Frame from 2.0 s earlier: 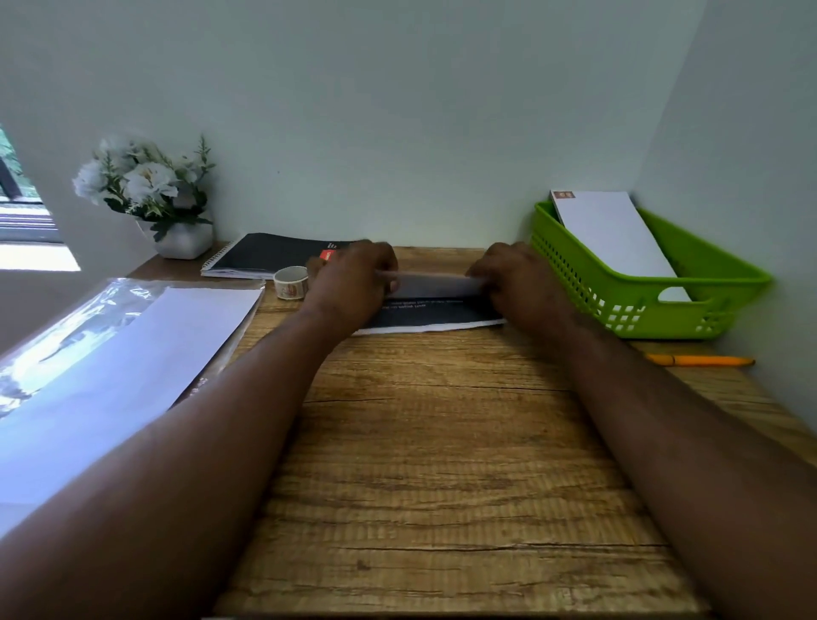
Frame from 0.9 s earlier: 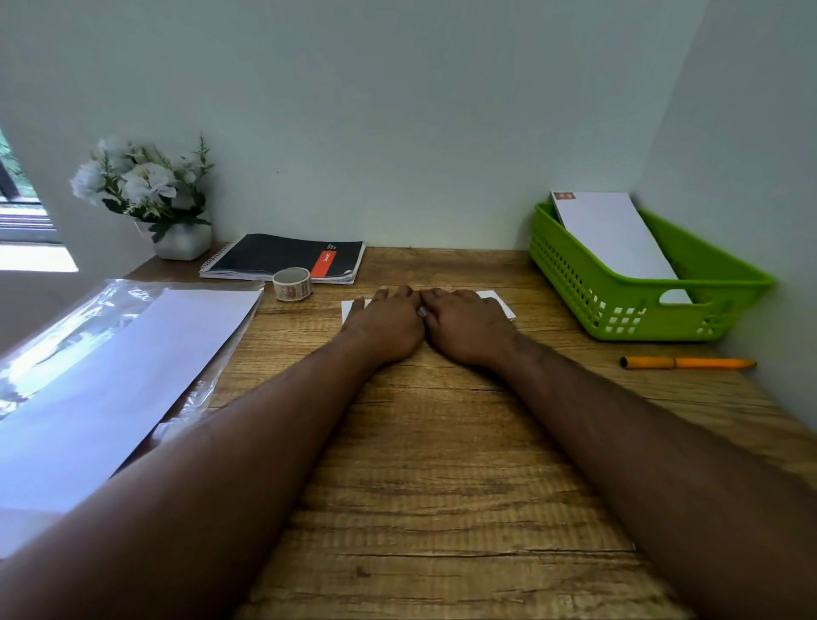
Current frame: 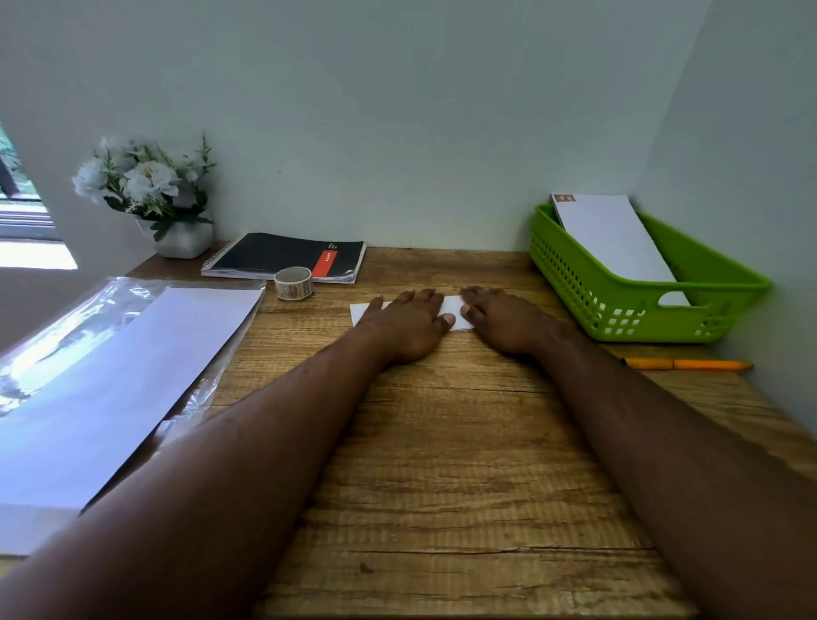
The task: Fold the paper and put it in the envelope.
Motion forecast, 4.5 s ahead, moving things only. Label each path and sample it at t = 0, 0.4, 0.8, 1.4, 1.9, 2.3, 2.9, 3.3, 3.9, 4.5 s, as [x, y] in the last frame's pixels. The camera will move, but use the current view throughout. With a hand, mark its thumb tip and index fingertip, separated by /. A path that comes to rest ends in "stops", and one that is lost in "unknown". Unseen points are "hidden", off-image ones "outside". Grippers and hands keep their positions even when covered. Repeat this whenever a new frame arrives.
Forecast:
folded white paper with dark printed inside: [447, 312] [428, 318] [433, 273] [445, 319] [434, 320] [433, 318] [433, 318] [431, 315] [414, 321] [394, 322]
long white envelope: [123, 378] [123, 378] [123, 378] [123, 378] [123, 378] [123, 378] [123, 378] [123, 378] [123, 378] [105, 403]
left hand: [451, 312]/[440, 288] [406, 321]/[395, 290] [397, 258]/[406, 248] [448, 324]/[441, 306] [430, 319]/[423, 292] [431, 321]/[413, 291] [424, 323]/[409, 291] [440, 320]/[437, 293] [329, 308]/[324, 309] [281, 342]/[232, 317]
right hand: [462, 305]/[462, 287] [460, 312]/[460, 291] [464, 281]/[465, 261] [463, 315]/[454, 308] [447, 310]/[441, 298] [448, 321]/[469, 297] [488, 324]/[486, 301] [441, 316]/[426, 312] [427, 303]/[454, 273] [340, 385]/[327, 340]

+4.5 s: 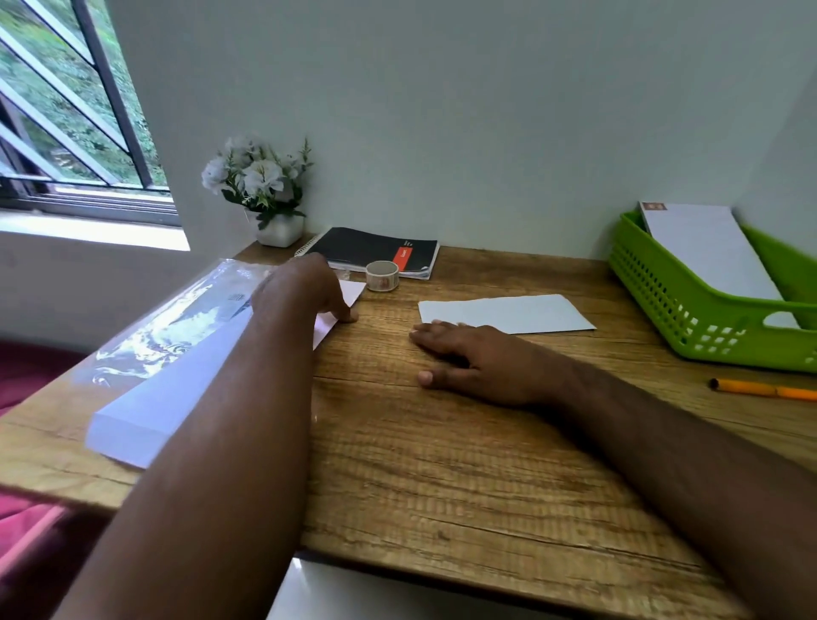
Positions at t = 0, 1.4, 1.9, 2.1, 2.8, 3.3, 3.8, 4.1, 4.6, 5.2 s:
folded white paper with dark printed inside: [504, 313] [504, 313] [504, 313] [504, 313] [504, 313] [504, 313] [504, 313] [504, 313] [496, 315] [545, 281]
long white envelope: [217, 364] [461, 251] [428, 232] [417, 231] [414, 235] [417, 230] [424, 227] [434, 225] [393, 223] [389, 228]
left hand: [361, 327]/[318, 301] [447, 235]/[450, 234] [402, 194]/[442, 214] [387, 197]/[429, 223] [379, 195]/[416, 219] [383, 196]/[422, 213] [413, 195]/[448, 221] [443, 207]/[467, 229] [373, 200]/[419, 214] [366, 194]/[418, 211]
right hand: [418, 370]/[405, 329] [497, 280]/[498, 255] [498, 285]/[489, 278] [488, 268]/[515, 254] [460, 305]/[475, 303] [471, 307]/[465, 271] [454, 331]/[455, 263] [442, 336]/[449, 253] [503, 326]/[510, 295] [535, 277]/[547, 253]

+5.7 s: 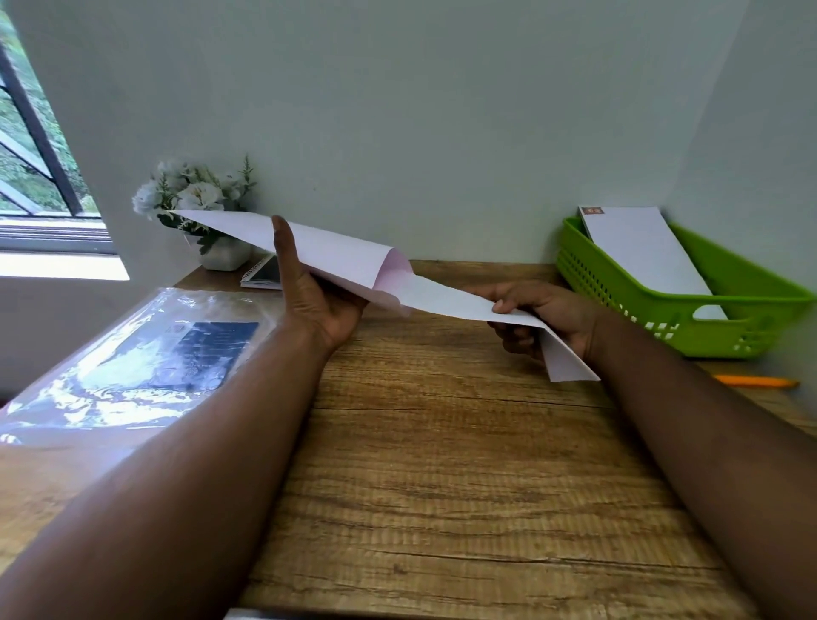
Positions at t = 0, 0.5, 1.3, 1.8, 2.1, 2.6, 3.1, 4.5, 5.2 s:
folded white paper with dark printed inside: [483, 308] [448, 330] [426, 312] [432, 321] hidden hidden hidden hidden hidden
long white envelope: [306, 245] [319, 246] [347, 256] [368, 259] [397, 263] [430, 313] [438, 312] [441, 317] [446, 315]
left hand: [294, 213]/[340, 226] [312, 218]/[357, 228] [344, 223]/[387, 243] [350, 226]/[404, 247] [377, 232]/[429, 253] [420, 292]/[385, 255] [430, 362]/[429, 350] [391, 364]/[392, 364] [430, 361]/[440, 357]
right hand: [493, 313]/[457, 304] [471, 320]/[458, 299] [437, 310]/[453, 247] [435, 351]/[432, 246] [431, 309]/[442, 239] [435, 387]/[423, 338] [446, 364]/[446, 351] [493, 383]/[508, 372] [467, 370]/[459, 365]

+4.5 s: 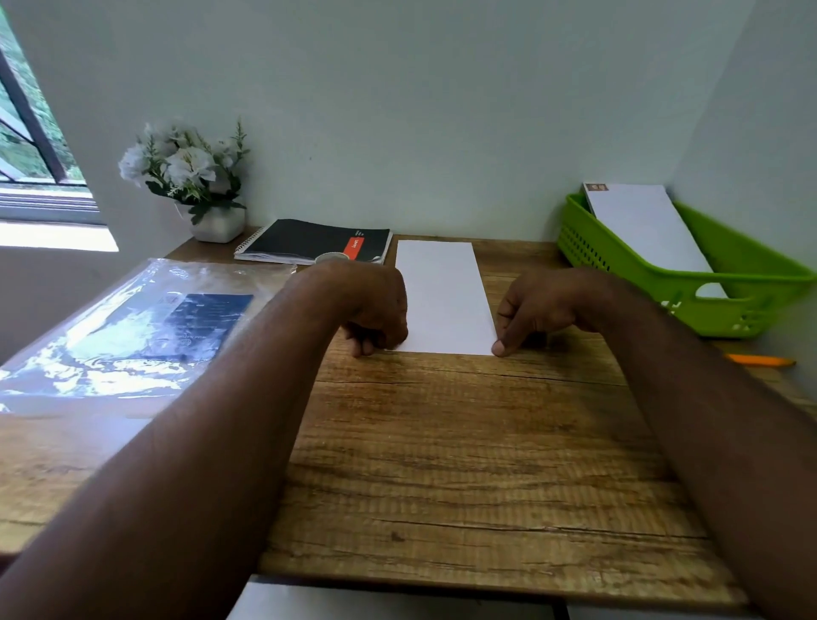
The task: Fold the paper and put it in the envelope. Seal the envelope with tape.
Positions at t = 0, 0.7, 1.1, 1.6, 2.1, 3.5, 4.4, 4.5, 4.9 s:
long white envelope: [440, 291] [447, 290] [444, 291] [451, 283] [448, 276] [467, 254] [411, 313] [430, 338] [430, 338]
left hand: [389, 339]/[389, 339] [429, 336]/[439, 332] [395, 334]/[400, 331] [453, 341]/[462, 332] [451, 335]/[467, 328] [443, 262]/[465, 255] [345, 286]/[333, 253] [346, 280]/[332, 246] [339, 268]/[347, 252]
right hand: [492, 358]/[507, 348] [466, 346]/[458, 340] [492, 346]/[493, 341] [485, 345]/[486, 337] [475, 317]/[481, 317] [471, 264]/[473, 266] [462, 308]/[458, 284] [457, 314]/[457, 286] [451, 324]/[455, 285]

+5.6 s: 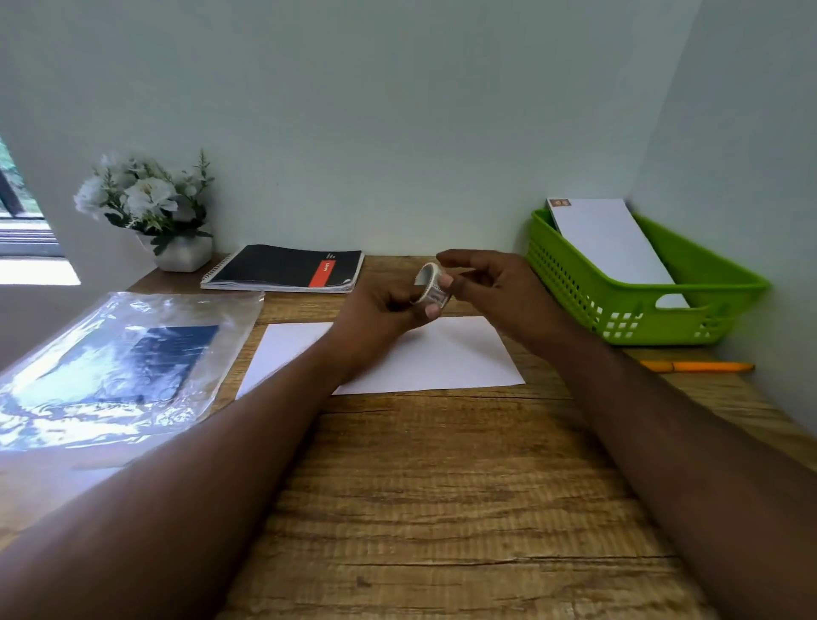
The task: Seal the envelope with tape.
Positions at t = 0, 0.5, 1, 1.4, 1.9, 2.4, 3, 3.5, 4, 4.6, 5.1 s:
roll of patterned tape: [433, 285] [431, 291] [437, 292] [439, 303] [435, 295] [425, 291] [432, 289] [413, 278] [402, 280] [402, 289] [371, 275]
left hand: [437, 305]/[442, 308] [451, 302]/[438, 319] [445, 285]/[451, 308] [441, 280]/[455, 289] [441, 287]/[452, 298] [422, 277]/[438, 278] [442, 295]/[455, 292] [414, 260]/[420, 269] [401, 260]/[408, 270] [404, 263]/[406, 276] [369, 251]/[374, 264]
right hand: [440, 278]/[436, 255] [440, 277]/[431, 273] [450, 264]/[443, 267] [450, 274]/[444, 283] [453, 266]/[445, 283] [440, 291]/[427, 266] [444, 263]/[427, 278] [417, 289]/[424, 242] [420, 285]/[417, 273] [423, 280]/[420, 277] [411, 298]/[410, 295]

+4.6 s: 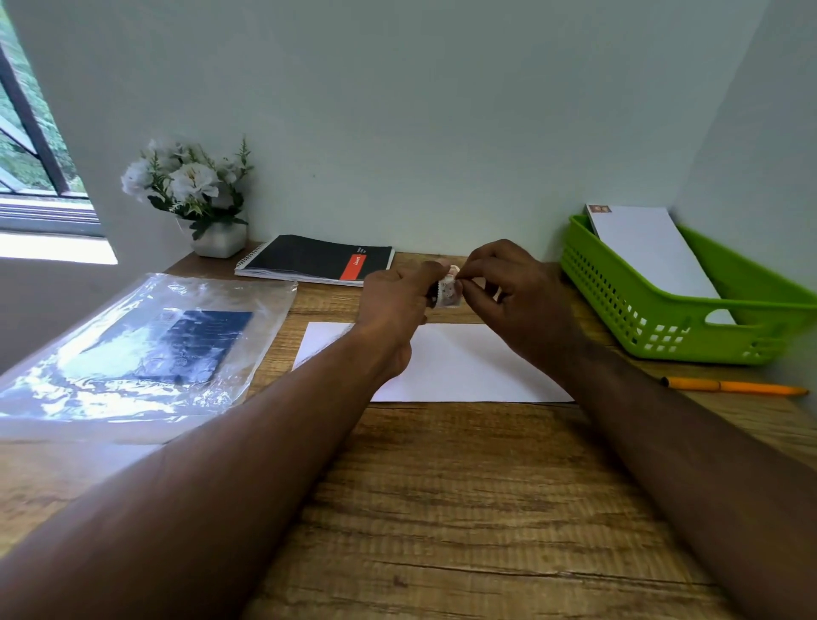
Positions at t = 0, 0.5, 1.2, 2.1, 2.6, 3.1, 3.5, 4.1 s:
roll of patterned tape: [446, 286] [412, 270] [334, 288] stops
small piece of patterned tape: hidden [446, 310] [472, 303] [488, 287] [480, 285] [524, 312] [530, 332] [526, 332]
left hand: [443, 261]/[445, 274] [409, 247]/[412, 260] [317, 291]/[332, 277] [484, 305]/[482, 311] [479, 301]/[481, 305] [501, 332]/[498, 302] [509, 342]/[498, 335] [505, 345]/[522, 322]
right hand: [463, 279]/[459, 276] [451, 296]/[452, 294] [468, 303]/[482, 296] [489, 279]/[492, 274] [488, 281]/[480, 270] [530, 316]/[518, 299] [534, 337]/[522, 325] [532, 338]/[517, 327]

